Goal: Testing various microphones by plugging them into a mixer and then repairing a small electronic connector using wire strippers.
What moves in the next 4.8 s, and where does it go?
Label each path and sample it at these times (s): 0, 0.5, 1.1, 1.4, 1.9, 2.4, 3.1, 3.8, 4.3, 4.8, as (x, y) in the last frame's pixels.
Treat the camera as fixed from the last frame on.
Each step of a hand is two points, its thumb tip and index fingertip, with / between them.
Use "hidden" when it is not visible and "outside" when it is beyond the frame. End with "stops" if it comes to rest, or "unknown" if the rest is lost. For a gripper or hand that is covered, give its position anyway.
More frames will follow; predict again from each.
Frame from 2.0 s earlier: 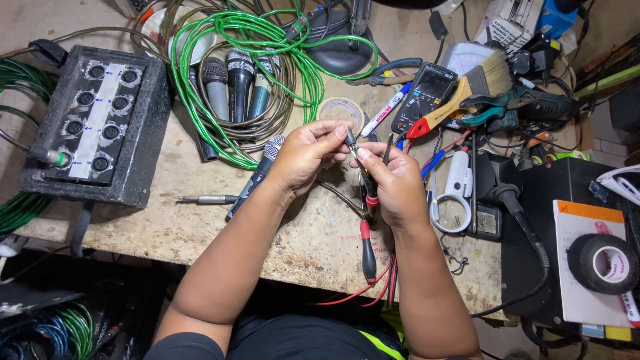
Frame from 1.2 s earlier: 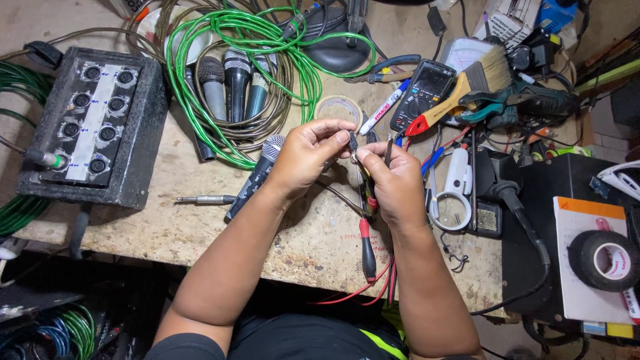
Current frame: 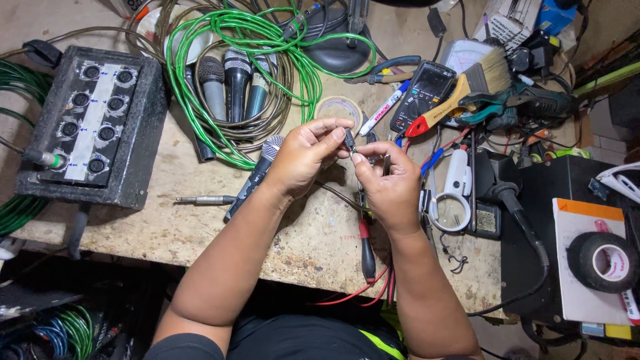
XLR connector on brown cable: (350, 143) (352, 145) (347, 159) (318, 214) (302, 261) (308, 243) (304, 242) (306, 242) (303, 244) (307, 257)
black tweezers: (387, 164) (389, 163) (381, 163) (386, 146) (370, 155) stops
left hand: (342, 129)/(348, 121) (346, 131)/(352, 122) (346, 141)/(351, 138) (315, 201)/(327, 195) (300, 252)/(304, 247) (303, 231)/(304, 225) (300, 235)/(305, 230) (296, 234)/(301, 232) (296, 239)/(300, 231) (309, 267)/(308, 236)
right hand: (356, 157)/(358, 149) (358, 153)/(358, 149) (354, 170)/(353, 168) (384, 153)/(381, 133) (341, 216)/(339, 209) (318, 256)/(319, 251) (312, 250)/(310, 246) (310, 248)/(314, 245) (308, 251)/(310, 251) (308, 255)/(314, 258)

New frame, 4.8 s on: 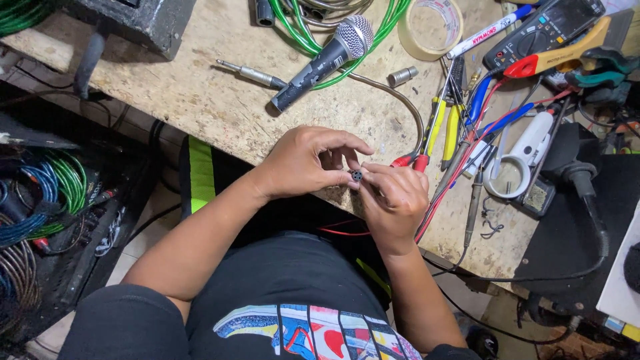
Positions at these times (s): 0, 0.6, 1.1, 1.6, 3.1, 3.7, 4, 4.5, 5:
XLR connector on brown cable: (357, 176) (362, 158) (359, 172) (359, 167) (356, 158) (349, 156) (355, 167) stops
left hand: (359, 186)/(369, 152) (364, 165)/(365, 148) (361, 181)/(362, 163) (366, 173)/(365, 140) (238, 181)/(235, 166) (209, 219)/(194, 210) (132, 269)/(122, 262) (320, 237)/(295, 213) (331, 260)/(323, 253)

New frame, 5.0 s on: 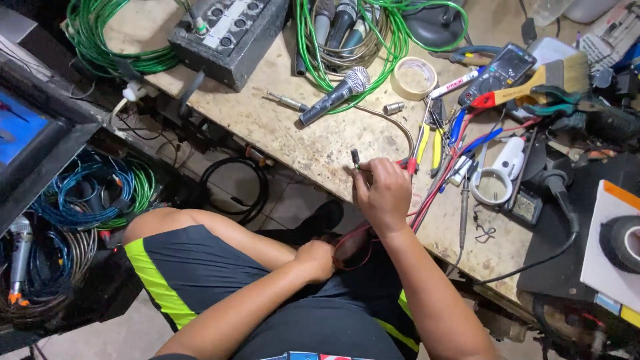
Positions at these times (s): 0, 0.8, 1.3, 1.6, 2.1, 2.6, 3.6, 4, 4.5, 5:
XLR connector on brown cable: (355, 158) (348, 158) (371, 105) (358, 113) (357, 111) (365, 101) (424, 93) (419, 89) stops
dark microphone without grille: (301, 48) (301, 48) hidden hidden hidden (295, 47) (408, 42) (400, 44) (404, 44) (405, 47)
left hand: (337, 262)/(330, 259) (290, 208)/(284, 210) (308, 46)/(298, 43) (314, 48)/(300, 33) (287, 14)/(285, 29) (315, 52)/(309, 58) (424, 71)/(409, 53) (420, 67)/(404, 55) stops
right hand: (352, 173)/(361, 170) (349, 165)/(354, 160) (378, 109)/(376, 110) (367, 117)/(366, 117) (364, 117)/(367, 120) (371, 107)/(368, 105) (429, 95)/(425, 90) (425, 97)/(421, 89) (420, 100)/(421, 91) (416, 95)/(427, 81)

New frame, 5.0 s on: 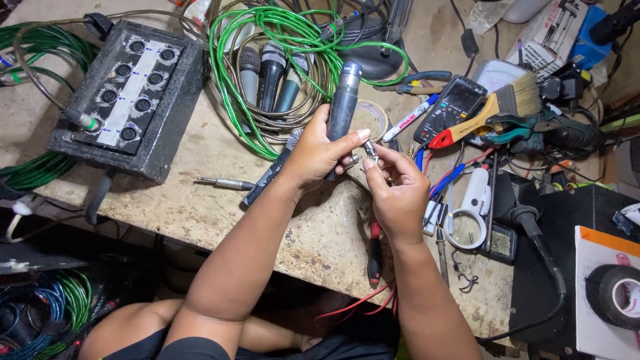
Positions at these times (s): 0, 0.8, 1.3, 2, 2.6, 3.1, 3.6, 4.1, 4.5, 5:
XLR connector on brown cable: (370, 150) (370, 145) (369, 145) (374, 146) (375, 150) (374, 161) (374, 168) (357, 176) (352, 177) (344, 186)
microphone with silver ball grille: (270, 173) (270, 173) (270, 173) (270, 173) (270, 173) (270, 173) (270, 173) (270, 173) (270, 173) (283, 166)
dark microphone without grille: (342, 110) (342, 109) (341, 108) (347, 106) (355, 109) (360, 115) (241, 76) (206, 116) (211, 123) (210, 147)
left hand: (367, 132)/(348, 116) (365, 128)/(346, 117) (365, 127)/(344, 115) (366, 132)/(346, 112) (370, 143)/(357, 110) (371, 151)/(361, 111) (267, 86)/(240, 75) (226, 127)/(198, 120) (227, 132)/(201, 124) (294, 174)/(280, 162)
right hand: (366, 161)/(375, 144) (365, 163)/(384, 141) (363, 165)/(381, 143) (376, 155)/(390, 144) (384, 155)/(368, 155) (380, 162)/(368, 158) (383, 167)/(372, 164) (364, 178)/(357, 172) (358, 180)/(352, 174) (342, 193)/(347, 181)

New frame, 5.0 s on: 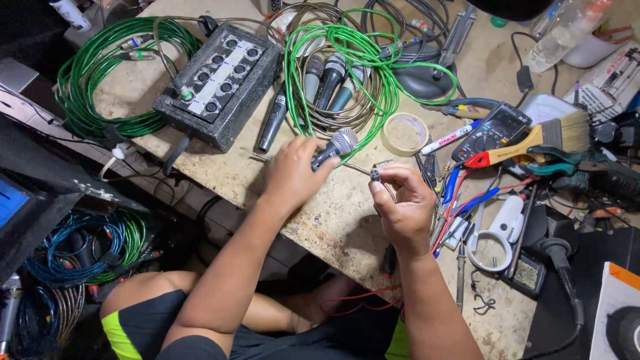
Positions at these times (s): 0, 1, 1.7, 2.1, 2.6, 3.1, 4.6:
XLR connector on brown cable: (375, 176) (359, 178) (350, 192) (345, 188) (344, 189) (344, 192) (364, 274)
microphone with silver ball grille: (325, 155) (302, 138) (325, 134) (318, 131) (315, 133) (311, 137) hidden
left hand: (333, 164)/(323, 152) (307, 122)/(311, 132) (313, 127)/(334, 139) (307, 128)/(322, 127) (303, 130)/(318, 123) (293, 139)/(334, 147) (354, 359)/(404, 348)
right hand: (372, 182)/(379, 173) (358, 185)/(359, 181) (352, 192)/(348, 192) (348, 190)/(347, 189) (346, 191)/(345, 189) (351, 189)/(345, 188) (372, 281)/(359, 282)

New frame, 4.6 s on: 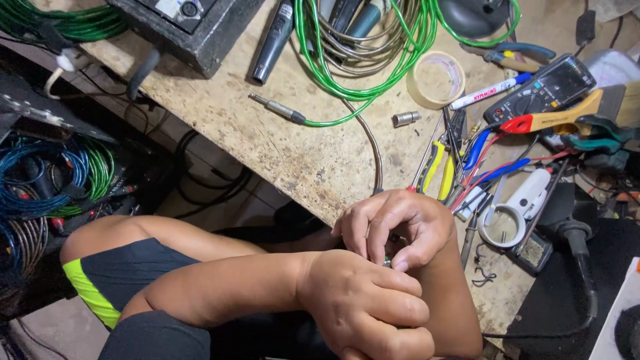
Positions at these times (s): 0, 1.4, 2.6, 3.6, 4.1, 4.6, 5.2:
XLR connector on brown cable: (387, 262) (365, 227) (394, 130) (329, 142) stops
microphone with silver ball grille: hidden (292, 189) (247, 64) (240, 74) stops
left hand: outside/(425, 348) (310, 225)/(343, 197) (257, 84)/(236, 60) (327, 129)/(332, 120) (320, 126)/(326, 119) stops
right hand: (399, 273)/(379, 269) (367, 216)/(370, 217) (399, 137)/(387, 131) (329, 173)/(332, 162) (324, 162)/(332, 144) (334, 157)/(328, 159) (334, 157)/(335, 150)

